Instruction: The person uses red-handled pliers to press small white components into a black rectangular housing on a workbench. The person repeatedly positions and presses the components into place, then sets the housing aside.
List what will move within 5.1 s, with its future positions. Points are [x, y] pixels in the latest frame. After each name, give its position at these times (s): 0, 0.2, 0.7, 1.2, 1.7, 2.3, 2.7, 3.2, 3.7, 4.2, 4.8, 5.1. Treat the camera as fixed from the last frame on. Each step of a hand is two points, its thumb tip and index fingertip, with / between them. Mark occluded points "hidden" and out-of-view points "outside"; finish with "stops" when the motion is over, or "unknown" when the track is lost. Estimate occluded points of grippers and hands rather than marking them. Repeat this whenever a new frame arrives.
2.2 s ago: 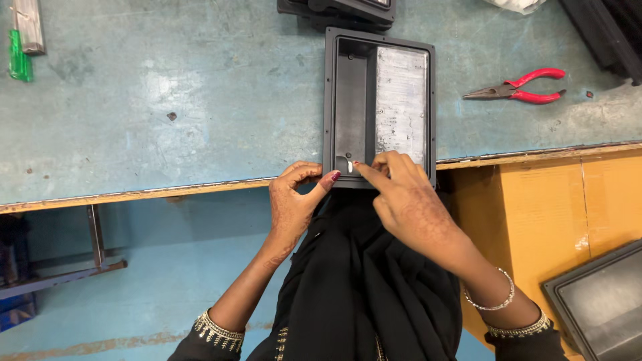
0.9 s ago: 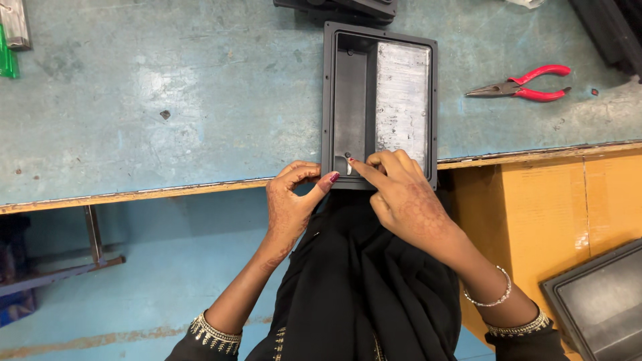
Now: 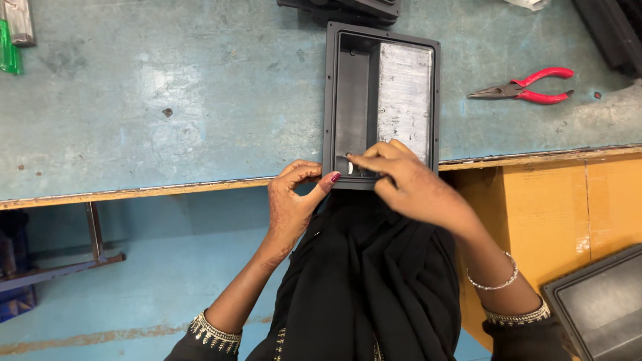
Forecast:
black rectangular housing: [381, 106] [380, 108] [374, 117] stops
left hand: [336, 177]/[328, 174] [337, 178]/[329, 175] [336, 185]/[328, 179] [339, 198]/[326, 179] [332, 190]/[328, 181] [331, 179]/[326, 171] [330, 179]/[326, 169] [329, 182]/[325, 168] [320, 176]/[320, 168] [313, 170]/[315, 152] [319, 173]/[322, 163] [322, 175]/[324, 165]
right hand: [382, 182]/[348, 155] [357, 173]/[353, 159] [355, 179]/[355, 166] [357, 178]/[358, 165] [350, 171]/[354, 168] [351, 161]/[354, 160] [351, 158]/[355, 159] [351, 160]/[357, 160] [354, 169]/[359, 166] [355, 168]/[359, 167] [357, 182]/[354, 169] [353, 179]/[353, 167]

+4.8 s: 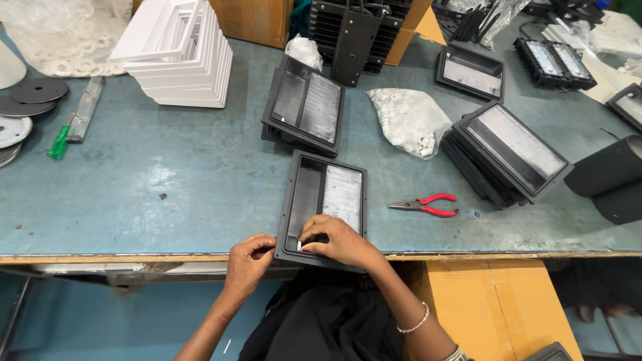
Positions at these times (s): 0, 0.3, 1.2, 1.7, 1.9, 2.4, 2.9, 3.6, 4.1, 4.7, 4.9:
red-handled pliers: [423, 206] [423, 206] [423, 206] [423, 206] [423, 206] [423, 206] [423, 206] [423, 206] [423, 206] [429, 222] [417, 225]
left hand: [274, 250]/[277, 242] [275, 251]/[278, 243] [276, 250]/[279, 243] [275, 251]/[278, 243] [276, 252]/[280, 245] [276, 253]/[281, 246] [276, 254]/[278, 247] [277, 254]/[278, 247] [277, 253]/[278, 243] [237, 221]/[240, 212] [293, 246]/[292, 226]
right hand: [303, 250]/[302, 241] [301, 251]/[302, 242] [302, 246]/[303, 240] [303, 246]/[306, 242] [301, 249]/[304, 242] [304, 249]/[302, 242] [304, 253]/[306, 247] [300, 244]/[302, 238] [430, 227]/[440, 210] [454, 221]/[454, 222] [456, 226]/[453, 228]

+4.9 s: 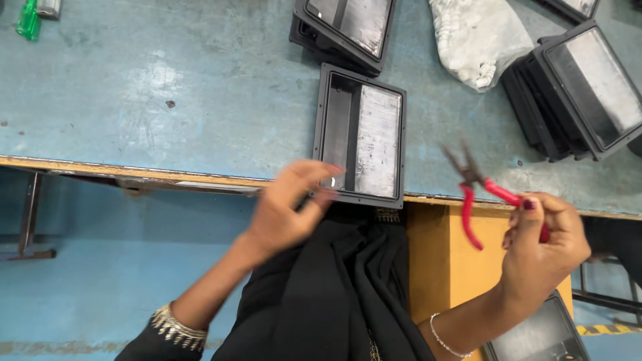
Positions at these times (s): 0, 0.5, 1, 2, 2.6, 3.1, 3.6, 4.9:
red-handled pliers: [480, 189] [393, 214] [395, 161] [381, 160] [374, 161] [376, 155] [380, 162] [363, 143]
left hand: [330, 194]/[334, 173] [384, 255]/[401, 250] [392, 183]/[393, 165] [374, 188]/[385, 172] [371, 187]/[383, 175] [371, 179]/[372, 159] [330, 185]/[314, 184] [326, 184]/[313, 186]
right hand: [529, 200]/[523, 201] [438, 199]/[429, 207] [420, 105]/[403, 120] [427, 106]/[392, 135] [416, 114]/[370, 119] [367, 166]/[389, 105] [373, 171]/[413, 103] [371, 115]/[374, 82]

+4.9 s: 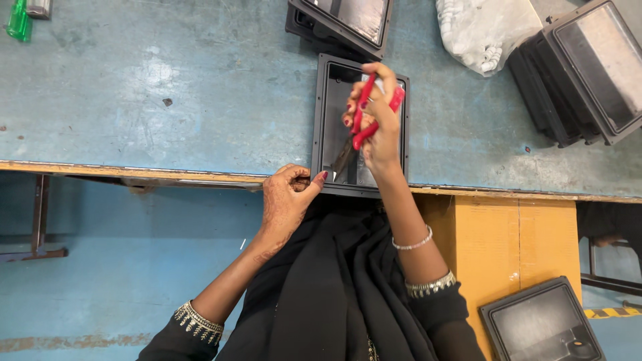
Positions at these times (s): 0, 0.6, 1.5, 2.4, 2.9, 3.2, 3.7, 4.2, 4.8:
red-handled pliers: [360, 132] [366, 158] [362, 133] [366, 167] [364, 151] [358, 131] [369, 145] [368, 158] [361, 130]
right hand: [367, 103]/[369, 68] [371, 157]/[398, 107] [372, 108]/[376, 70] [365, 170]/[405, 138] [368, 141]/[386, 97] [361, 106]/[362, 70] [369, 142]/[390, 76] [365, 157]/[395, 117] [362, 107]/[361, 68]

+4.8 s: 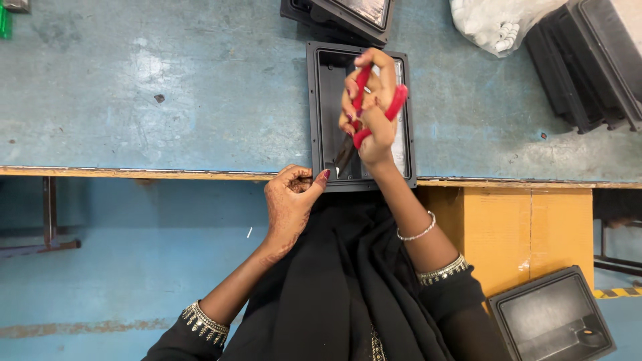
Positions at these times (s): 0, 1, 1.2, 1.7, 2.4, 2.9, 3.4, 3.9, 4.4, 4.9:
red-handled pliers: [362, 128] [375, 170] [374, 168] [367, 149] [370, 139] [374, 164] [342, 118] [371, 169] [364, 157] [351, 127]
right hand: [362, 104]/[362, 59] [370, 174]/[407, 126] [376, 170]/[406, 127] [366, 135]/[381, 87] [374, 121]/[386, 68] [373, 156]/[399, 115] [334, 85]/[329, 58] [366, 171]/[405, 122] [356, 154]/[372, 113] [351, 93]/[345, 61]

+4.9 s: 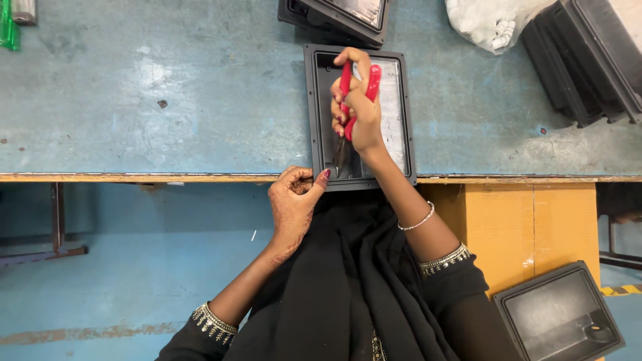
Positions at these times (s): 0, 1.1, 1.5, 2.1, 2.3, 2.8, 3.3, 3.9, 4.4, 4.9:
red-handled pliers: [348, 122] [355, 139] [341, 117] [367, 163] [364, 166] [368, 162] [371, 162] [366, 162] [356, 145] [355, 125]
right hand: [347, 89]/[340, 58] [354, 128]/[355, 80] [333, 85]/[323, 57] [354, 164]/[385, 111] [354, 172]/[385, 121] [364, 169]/[400, 115] [374, 175]/[422, 106] [357, 171]/[389, 113] [349, 136]/[363, 84] [357, 95]/[351, 55]

